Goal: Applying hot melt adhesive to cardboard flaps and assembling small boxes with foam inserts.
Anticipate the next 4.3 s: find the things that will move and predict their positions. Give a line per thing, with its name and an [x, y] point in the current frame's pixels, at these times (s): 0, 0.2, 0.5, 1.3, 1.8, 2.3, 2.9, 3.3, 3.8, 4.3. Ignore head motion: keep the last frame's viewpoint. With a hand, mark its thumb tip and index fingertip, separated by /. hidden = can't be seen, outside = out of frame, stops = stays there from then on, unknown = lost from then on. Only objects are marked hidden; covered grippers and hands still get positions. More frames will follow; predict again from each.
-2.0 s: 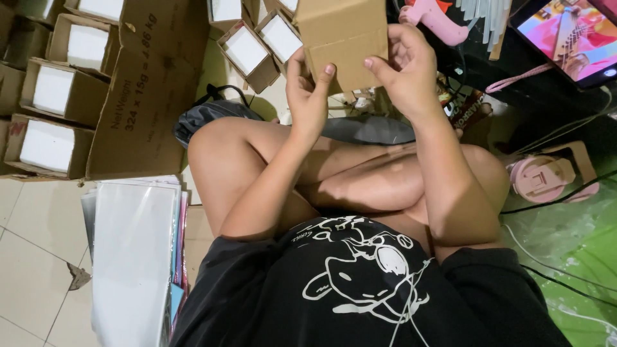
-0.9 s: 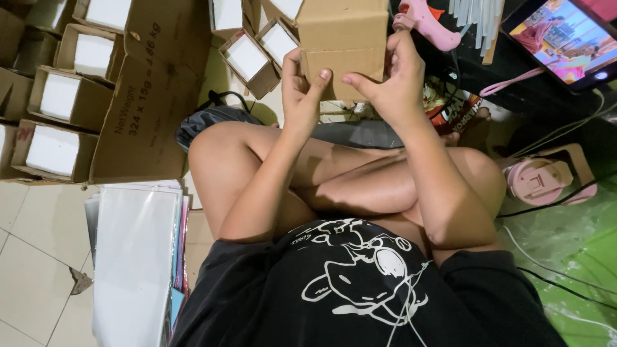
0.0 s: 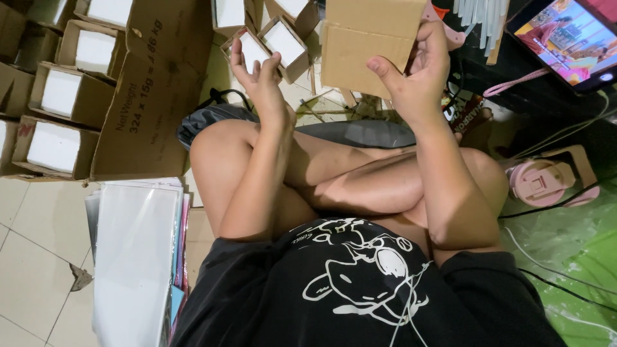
small cardboard box with white foam insert: [370, 43] [363, 46] [355, 49] [367, 48] [343, 51] [346, 52] [339, 56] [342, 56] [346, 61] [348, 57]
left hand: [274, 58]/[238, 40] [303, 60]/[293, 27] [315, 60]/[311, 55] [265, 50]/[228, 39] [337, 75]/[327, 62] [342, 81]/[330, 76] [333, 74]/[320, 52] [334, 74]/[323, 55] [333, 73]/[327, 51] [329, 68]/[324, 66]
right hand: [372, 61]/[406, 43] [366, 66]/[398, 47] [365, 69]/[397, 50] [377, 65]/[408, 44] [368, 65]/[384, 55] [357, 74]/[375, 38] [356, 69]/[374, 60] [360, 63]/[374, 61] [362, 60]/[363, 46] [381, 56]/[370, 44]

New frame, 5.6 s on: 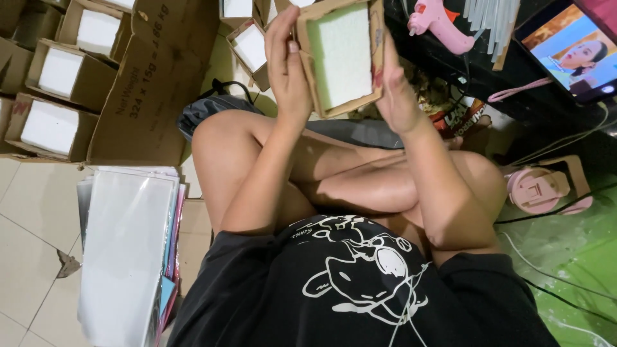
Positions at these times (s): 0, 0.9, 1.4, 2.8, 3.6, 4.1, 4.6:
small cardboard box with white foam insert: [342, 56] [373, 91] [374, 95] [380, 69] [360, 41] [377, 55] [384, 62]
pink hot glue gun: [438, 23] [438, 23] [438, 23] [438, 23] [513, 25] [426, 73] [416, 76]
left hand: [294, 44]/[296, 11] [340, 73]/[352, 32] [317, 86]/[350, 32] [335, 87]/[323, 23] [326, 70]/[284, 7] [347, 85]/[306, 18] [360, 94]/[322, 22]
right hand: [396, 70]/[372, 15] [442, 42]/[401, 21] [439, 49]/[384, 18] [468, 48]/[390, 22] [496, 6]/[507, 0] [433, 89]/[425, 62] [394, 92]/[423, 78]

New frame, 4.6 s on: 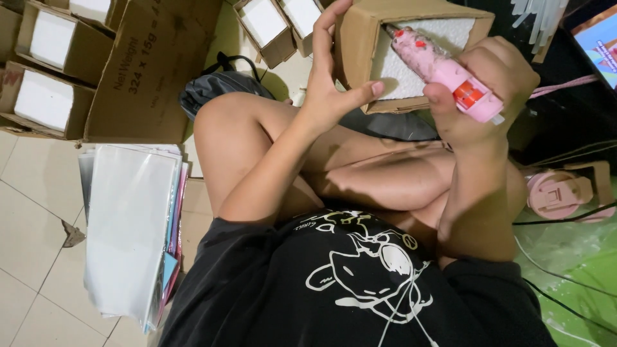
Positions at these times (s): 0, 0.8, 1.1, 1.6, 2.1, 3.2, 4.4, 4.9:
small cardboard box with white foam insert: [410, 54] [410, 53] [408, 50] [409, 50] [405, 46] [394, 41] [390, 37] [384, 35]
pink hot glue gun: [445, 73] [444, 71] [458, 61] [460, 61] [466, 57] [482, 42] [489, 38] [494, 37]
left hand: [380, 88]/[345, 6] [377, 85]/[344, 7] [370, 81]/[335, 3] [374, 81]/[338, 4] [370, 79]/[334, 4] [366, 73]/outside [368, 72]/[319, 2] [373, 69]/[315, 1]
right hand: [420, 90]/[452, 74] [416, 82]/[456, 73] [440, 76]/[464, 69] [439, 73]/[471, 70] [446, 67]/[474, 67] [460, 48]/[488, 62] [471, 32]/[493, 57] [475, 35]/[496, 56]

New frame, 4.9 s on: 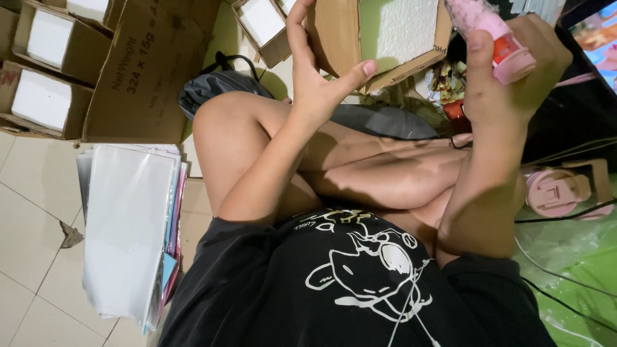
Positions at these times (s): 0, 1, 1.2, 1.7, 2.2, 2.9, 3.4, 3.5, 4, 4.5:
small cardboard box with white foam insert: [382, 33] [365, 27] [363, 25] [361, 27] [362, 28] [381, 33] [385, 36] [384, 36] [382, 35] [378, 34]
pink hot glue gun: [492, 35] [474, 32] [477, 29] [460, 43] [475, 31] [498, 30] [488, 36] [477, 40] [465, 48] [488, 30]
left hand: [371, 67]/outside [372, 61]/[303, 1] [372, 58]/outside [371, 59]/[294, 2] [373, 64]/[300, 3] [384, 76]/[317, 3] [387, 77]/[321, 4] [386, 78]/[320, 4] [386, 76]/[319, 4] [382, 71]/[314, 3]
right hand: [473, 33]/[494, 53] [455, 29]/[476, 49] [457, 25]/[480, 47] [446, 41]/[467, 48] [460, 27]/[475, 49] [487, 20]/[495, 43] [477, 35]/[513, 27] [470, 41]/[477, 56] [451, 62]/[468, 54] [473, 26]/[490, 38]

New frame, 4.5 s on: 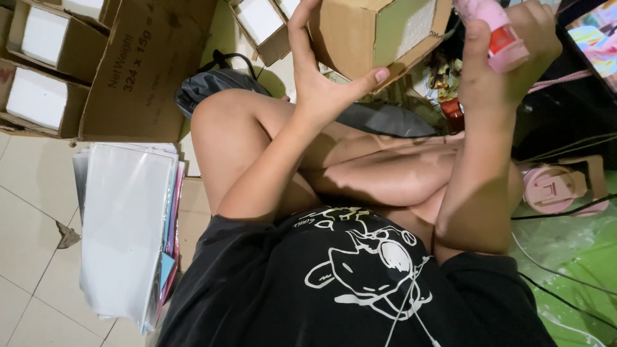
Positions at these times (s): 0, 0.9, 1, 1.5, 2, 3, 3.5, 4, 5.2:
small cardboard box with white foam insert: [380, 32] [355, 25] [352, 25] [369, 22] [423, 59] [425, 59] [410, 47] [405, 44] [383, 43]
pink hot glue gun: [490, 28] [463, 36] [460, 37] [476, 61] [465, 81] [447, 75] [424, 99] [423, 109] [446, 87]
left hand: [383, 70]/[316, 1] [365, 57]/outside [363, 57]/outside [342, 44]/outside [366, 86]/[361, 4] [379, 97]/[363, 6] [338, 60]/outside [356, 82]/outside [352, 78]/outside
right hand: [474, 24]/[491, 37] [448, 32]/[473, 57] [446, 33]/[471, 57] [462, 58]/[471, 76] [444, 77]/[466, 78] [426, 80]/[455, 67] [398, 107]/[431, 99] [406, 123]/[430, 106] [428, 93]/[464, 78]

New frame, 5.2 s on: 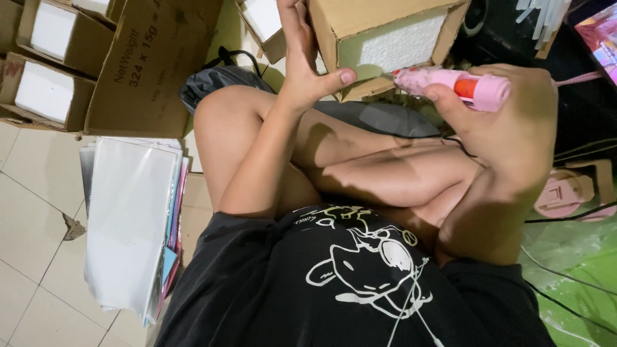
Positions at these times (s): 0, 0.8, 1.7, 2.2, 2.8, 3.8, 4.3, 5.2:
small cardboard box with white foam insert: [388, 40] [372, 31] [341, 23] [349, 24] [349, 25] [297, 12] [290, 10] [305, 13]
pink hot glue gun: [450, 86] [470, 62] [454, 67] [432, 75] [469, 46] [514, 21] [487, 13] [486, 14]
left hand: [355, 76]/outside [356, 58]/outside [338, 50]/outside [358, 64]/outside [359, 68]/[281, 3] [257, 21]/outside [233, 30]/outside [246, 25]/outside
right hand: [432, 91]/[468, 77] [445, 58]/[488, 73] [441, 70]/[454, 74] [420, 83]/[444, 78] [450, 50]/[480, 64] [500, 9]/[514, 9] [476, 11]/outside [472, 11]/outside

